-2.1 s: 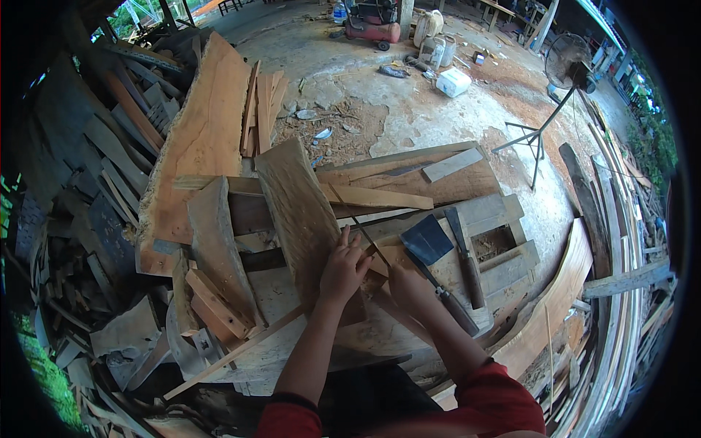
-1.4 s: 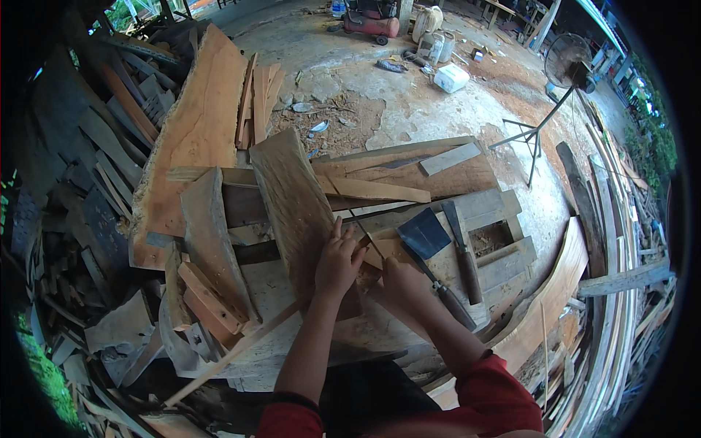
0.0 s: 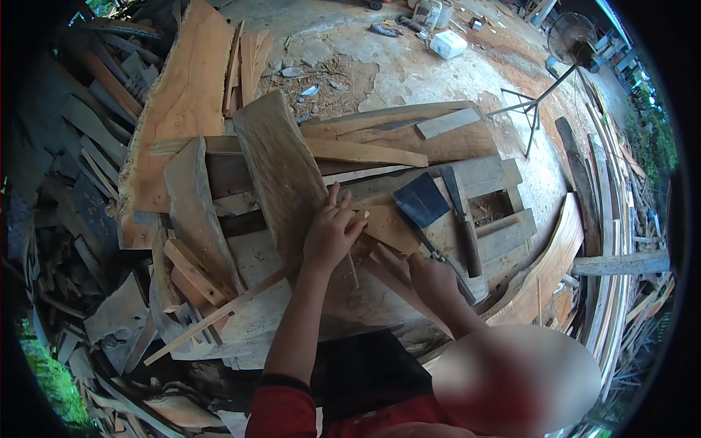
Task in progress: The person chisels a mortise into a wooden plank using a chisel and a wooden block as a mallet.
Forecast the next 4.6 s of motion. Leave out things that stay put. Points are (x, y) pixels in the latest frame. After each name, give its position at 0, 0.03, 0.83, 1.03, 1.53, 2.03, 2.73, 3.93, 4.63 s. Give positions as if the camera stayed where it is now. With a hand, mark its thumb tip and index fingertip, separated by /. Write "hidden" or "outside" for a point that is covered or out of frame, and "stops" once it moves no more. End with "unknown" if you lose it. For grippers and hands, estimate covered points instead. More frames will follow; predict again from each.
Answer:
narrow hand saw: (388, 245) (388, 246) (370, 211) (379, 232) (370, 220) (373, 220) (378, 235) (403, 225) (394, 227)
long thin wooden strip: (252, 293) (252, 294) (258, 289) (256, 290) (255, 292) (258, 291) (251, 292) (256, 310) (261, 303)
right hand: (412, 264)/(416, 269) (414, 264)/(417, 267) (398, 262)/(403, 270) (409, 286)/(413, 291) (398, 272)/(403, 273) (399, 271)/(403, 274) (407, 287)/(412, 289) (424, 283)/(426, 290) (419, 281)/(421, 290)

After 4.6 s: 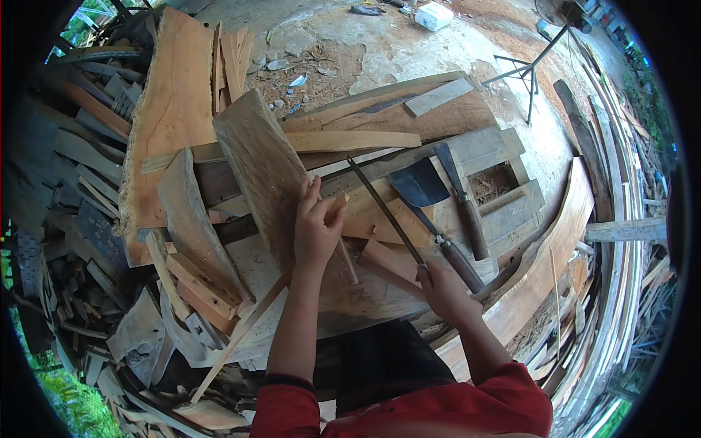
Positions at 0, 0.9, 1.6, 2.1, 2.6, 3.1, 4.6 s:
narrow hand saw: (389, 216) (465, 209) (498, 179) (479, 183) (484, 168) (486, 187) (486, 187)
long thin wooden strip: (263, 307) (251, 303) (249, 315) (248, 322) (252, 321) (253, 316) (207, 321)
left hand: (342, 208)/(334, 201) (343, 201)/(342, 196) (332, 191)/(332, 187) (338, 195)/(335, 189) (314, 270)/(285, 248) (271, 315)/(254, 303) (197, 273)/(187, 272)
right hand: (422, 269)/(426, 277) (477, 273)/(479, 279) (494, 215)/(493, 223) (481, 228)/(488, 215) (475, 208)/(481, 194) (435, 204)/(440, 183) (296, 247)/(284, 216)

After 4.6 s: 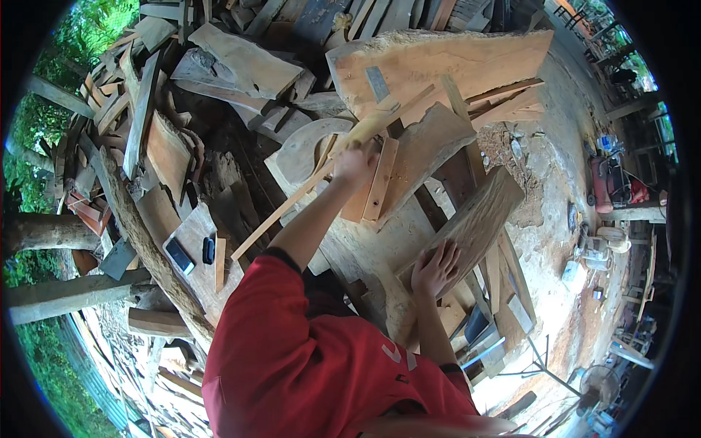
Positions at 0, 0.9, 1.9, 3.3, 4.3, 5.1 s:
wooden block with mortise slot: (381, 178) (418, 229) (438, 263) stops
narrow chisel with dark wooden handle: (440, 351) (440, 351) (441, 346) (446, 327) (460, 329) (487, 300)
left hand: (379, 161)/(372, 146) (403, 248)/(405, 215) (408, 290)/(428, 260) (413, 288)/(408, 263) (415, 296)/(418, 261) (412, 298)/(420, 261)
right hand: (425, 253)/(447, 241) (439, 289)/(461, 286) (428, 341)/(441, 340) (436, 351)/(443, 337) (474, 345)/(463, 319) (472, 297)/(483, 286)

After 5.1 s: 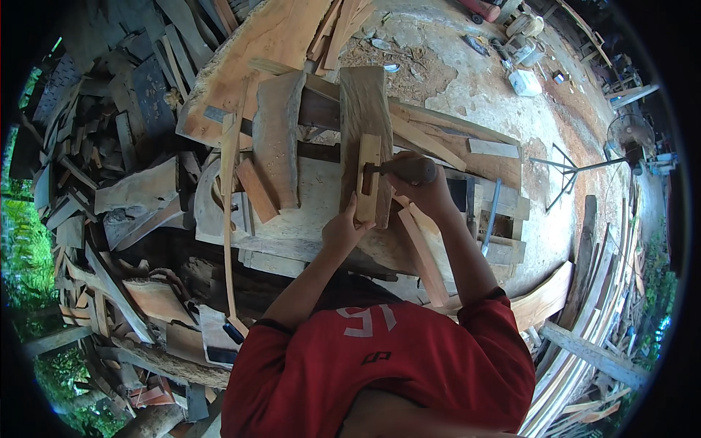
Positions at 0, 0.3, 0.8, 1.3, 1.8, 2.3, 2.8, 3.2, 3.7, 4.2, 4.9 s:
narrow chisel with dark wooden handle: (401, 169) (401, 163) (375, 151) (379, 142) (396, 134) (389, 135) (383, 136) (385, 136) (385, 139) (373, 140) (372, 136)
long reddish wooden mallet block: (423, 255) (423, 255) (423, 255) (423, 255) (424, 254) (420, 253) (559, 191) (505, 130) (421, 148) (397, 173) (401, 166)
left hand: (374, 226)/(351, 195) (372, 226)/(351, 198) (390, 178)/(375, 133) (398, 143)/(390, 136) (413, 138)/(404, 131) (414, 144)/(398, 140) (400, 143)/(390, 138) (403, 146)/(394, 137) (399, 144)/(395, 135) (394, 141)/(389, 133) (394, 143)/(388, 134)
right hand: (390, 179)/(395, 161) (390, 172)/(396, 154) (367, 168)/(376, 159) (454, 234)/(460, 228) (418, 278)/(435, 272) (423, 287)/(438, 276) (485, 252)/(496, 227) (458, 241)/(472, 217) (420, 234)/(442, 227) (421, 236)/(440, 231) (421, 238)/(443, 236)

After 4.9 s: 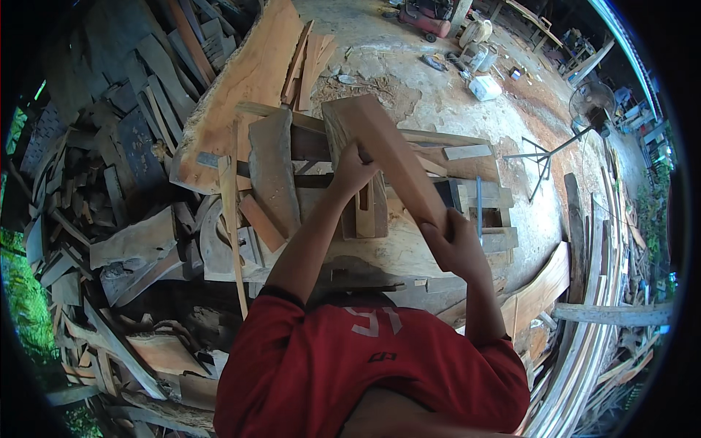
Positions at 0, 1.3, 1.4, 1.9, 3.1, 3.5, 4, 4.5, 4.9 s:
long reddish wooden mallet block: (399, 164) (389, 207) (387, 207) (388, 207) (432, 173) (422, 178) (437, 169) (459, 165) (385, 200)
left hand: (384, 158)/(377, 151) (384, 158)/(375, 156) (382, 161)/(373, 155) (379, 171)/(372, 168) (387, 168)/(378, 165) (390, 169)/(382, 162) (386, 169)/(378, 166) (385, 170)/(378, 165) (379, 171)/(371, 168)
right hand: (425, 227)/(442, 224) (396, 248)/(411, 256) (392, 251)/(409, 254) (392, 248)/(409, 252) (445, 239)/(457, 232) (445, 234)/(459, 231) (451, 233)/(467, 232) (459, 222)/(461, 221) (388, 217)/(399, 220)

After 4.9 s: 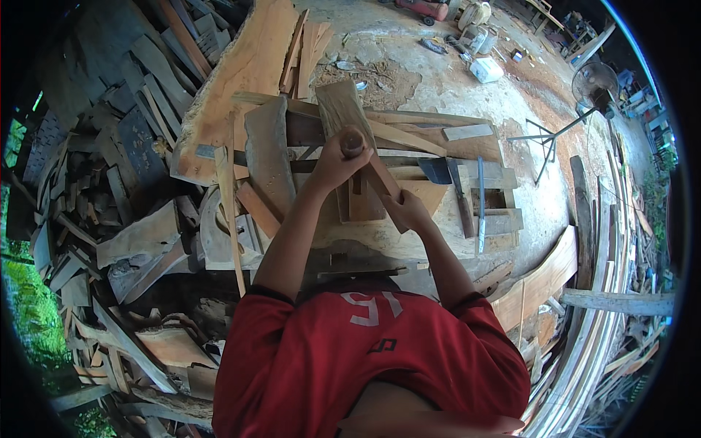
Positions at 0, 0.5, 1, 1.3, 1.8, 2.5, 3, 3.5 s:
narrow chisel with dark wooden handle: (352, 143) (354, 163) (353, 167) (346, 171) (338, 168) (338, 157) (350, 147) (338, 138)
long reddish wooden mallet block: (381, 181) (379, 179) (379, 179) (377, 178) (376, 178) (376, 177) (379, 182) (432, 119)
left hand: (369, 149)/(361, 147) (375, 172)/(366, 167) (375, 174)/(368, 168) (370, 174)/(362, 172) (364, 161)/(353, 167) (360, 151)/(353, 158) (371, 144)/(358, 153) (357, 135)/(349, 144)
right hand: (385, 198)/(397, 200) (381, 199)/(395, 202) (382, 200)/(394, 204) (381, 200)/(394, 206) (382, 199)/(394, 204) (382, 200)/(394, 205) (381, 201)/(393, 206) (440, 179)/(438, 170)

